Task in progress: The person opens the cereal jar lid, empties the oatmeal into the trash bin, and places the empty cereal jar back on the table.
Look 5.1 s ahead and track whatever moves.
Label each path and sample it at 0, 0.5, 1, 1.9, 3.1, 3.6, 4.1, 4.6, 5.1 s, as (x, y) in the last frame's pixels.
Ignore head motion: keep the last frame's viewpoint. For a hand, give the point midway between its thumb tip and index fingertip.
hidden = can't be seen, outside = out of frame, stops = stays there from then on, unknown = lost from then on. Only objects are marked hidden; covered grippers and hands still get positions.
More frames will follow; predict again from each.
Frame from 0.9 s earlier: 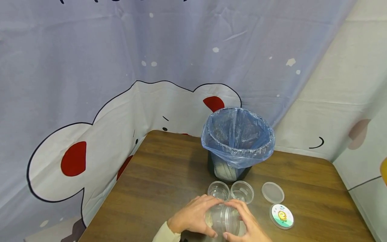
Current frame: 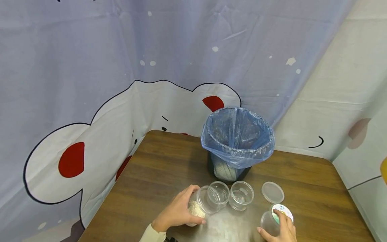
clear plastic cereal jar: (201, 204) (193, 193) (193, 183) (196, 167) (197, 153) (199, 146) (204, 139) (207, 129) hidden
clear plastic jar lid: (271, 224) (298, 222) (300, 208) (293, 204) (297, 207) stops
left hand: (202, 202) (191, 192) (191, 182) (194, 166) (195, 152) (197, 145) (202, 138) (206, 127) unknown
right hand: (263, 216) (290, 213) (295, 200) (290, 196) (263, 147) (259, 145) stops

